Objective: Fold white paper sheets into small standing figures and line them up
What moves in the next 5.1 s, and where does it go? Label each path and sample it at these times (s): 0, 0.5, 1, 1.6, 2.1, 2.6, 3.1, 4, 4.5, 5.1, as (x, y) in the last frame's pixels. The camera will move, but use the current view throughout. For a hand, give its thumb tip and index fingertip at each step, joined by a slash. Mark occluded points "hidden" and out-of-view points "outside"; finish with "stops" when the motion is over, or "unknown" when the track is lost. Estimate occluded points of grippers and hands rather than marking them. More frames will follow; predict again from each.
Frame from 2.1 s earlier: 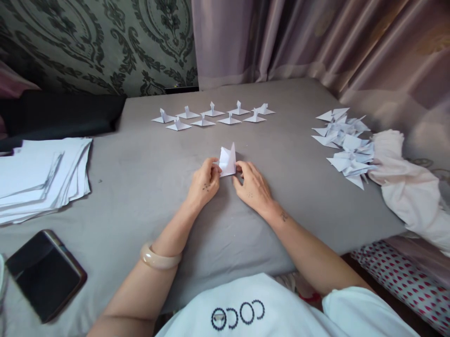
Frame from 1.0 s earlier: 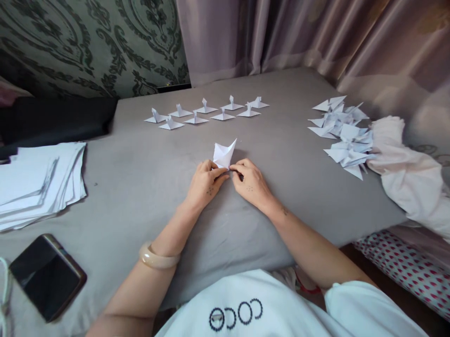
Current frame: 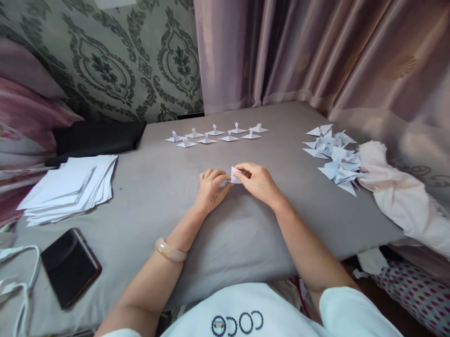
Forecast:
partly folded white paper: (236, 175) (235, 175) (232, 178) (232, 180) (232, 180) (236, 185) (237, 188) (241, 190) (236, 181) (219, 175)
left hand: (233, 184)/(231, 180) (231, 179)/(231, 179) (231, 179)/(231, 179) (231, 180)/(231, 179) (232, 182)/(231, 182) (229, 181)/(227, 182) (228, 181)/(224, 177) (228, 177)/(225, 182) (229, 177)/(222, 177) (216, 183)/(219, 186)
right hand: (236, 173)/(233, 172) (244, 170)/(238, 170) (236, 176)/(232, 178) (237, 178)/(233, 181) (237, 179)/(232, 179) (241, 176)/(239, 179) (231, 181)/(230, 182) (238, 174)/(239, 178) (240, 167)/(238, 169) (240, 168)/(240, 165)

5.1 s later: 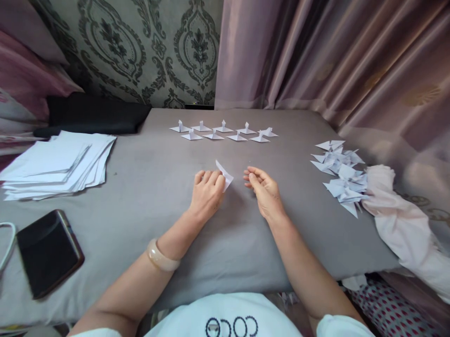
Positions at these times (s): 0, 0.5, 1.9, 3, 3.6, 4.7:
left hand: (219, 184)/(223, 187) (220, 189)/(223, 190) (227, 186)/(225, 190) (224, 182)/(223, 185) (224, 182)/(222, 185) (218, 182)/(220, 176)
right hand: (249, 173)/(247, 169) (243, 178)/(240, 176) (237, 188)/(233, 186) (236, 185)/(236, 188) (238, 185)/(238, 187) (234, 192)/(223, 187)

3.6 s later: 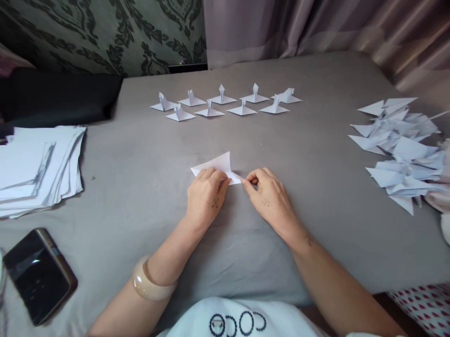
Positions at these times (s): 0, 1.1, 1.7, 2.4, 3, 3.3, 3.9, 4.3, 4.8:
partly folded white paper: (218, 168) (218, 168) (219, 169) (241, 167) (242, 170) (239, 168) (238, 167) (236, 167) (234, 168)
left hand: (227, 179)/(226, 182) (219, 180)/(221, 171) (217, 180)/(220, 171) (218, 184)/(232, 179) (227, 196)/(227, 198) (227, 191)/(226, 195) (223, 186)/(224, 187) (224, 185)/(221, 188) (215, 186)/(219, 185)
right hand: (245, 181)/(246, 183) (241, 193)/(226, 185) (244, 195)/(232, 181) (243, 186)/(238, 185) (241, 193)/(236, 189) (240, 188)/(240, 190) (241, 179)/(244, 185) stops

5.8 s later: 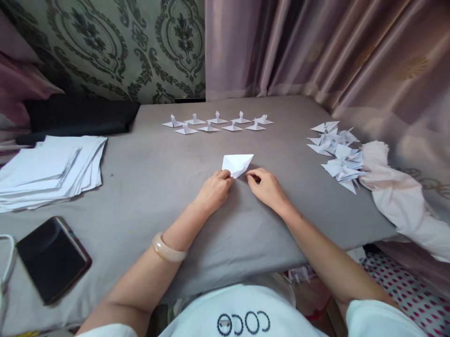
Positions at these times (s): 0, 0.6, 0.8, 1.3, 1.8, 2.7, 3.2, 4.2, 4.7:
partly folded white paper: (237, 165) (236, 165) (237, 165) (233, 166) (230, 167) (228, 167) (227, 167) (227, 168) (234, 166)
left hand: (226, 183)/(233, 184) (225, 183)/(237, 179) (225, 184)/(238, 179) (230, 188)/(235, 180) (227, 177)/(223, 175) (223, 177)/(222, 177) (222, 177)/(220, 176) (217, 178)/(226, 176) (219, 177)/(227, 176)
right hand: (251, 175)/(246, 175) (245, 184)/(237, 177) (244, 186)/(238, 178) (243, 188)/(236, 180) (238, 188)/(237, 184) (236, 189)/(229, 182) (233, 192)/(227, 181) (233, 193)/(229, 183) (241, 183)/(246, 171)

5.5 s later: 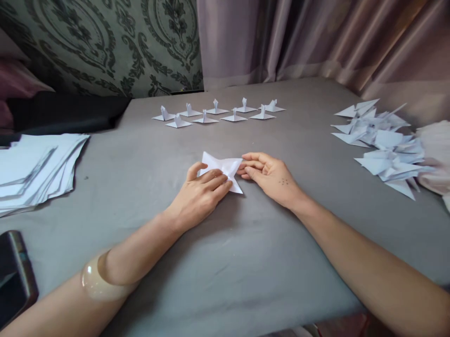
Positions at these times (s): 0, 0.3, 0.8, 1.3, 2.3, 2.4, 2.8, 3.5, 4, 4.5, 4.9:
partly folded white paper: (224, 171) (226, 164) (222, 171) (221, 172) (209, 174) (208, 174) (208, 173) stops
left hand: (223, 187)/(234, 188) (219, 180)/(229, 177) (210, 165)/(213, 164) (207, 163)/(212, 163) (216, 201)/(217, 202) (211, 206)/(217, 204) (219, 192)/(215, 199) (214, 184)/(213, 190) (213, 181)/(210, 189) stops
right hand: (245, 168)/(243, 159) (249, 168)/(247, 153) (257, 172)/(255, 156) (254, 175)/(249, 165) (236, 196)/(230, 191) (236, 196)/(230, 191) (236, 194)/(233, 192) (233, 185)/(234, 190) (234, 182)/(236, 189) stops

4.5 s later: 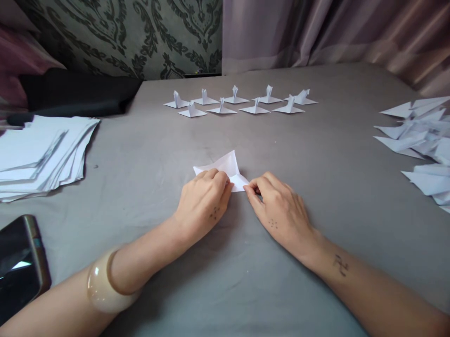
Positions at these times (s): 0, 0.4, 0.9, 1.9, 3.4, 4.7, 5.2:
partly folded white paper: (224, 170) (224, 170) (226, 171) (224, 171) (247, 173) (235, 173) (236, 172)
left hand: (228, 184)/(224, 189) (229, 184)/(223, 190) (229, 185)/(224, 190) (223, 190)/(225, 191) (231, 197)/(229, 200) (221, 197)/(227, 197) (225, 192)/(226, 195)
right hand: (249, 188)/(253, 195) (249, 188)/(255, 194) (256, 189)/(259, 182) (236, 212)/(233, 196) (258, 194)/(249, 193) (254, 180)/(253, 188) (252, 181)/(252, 187)

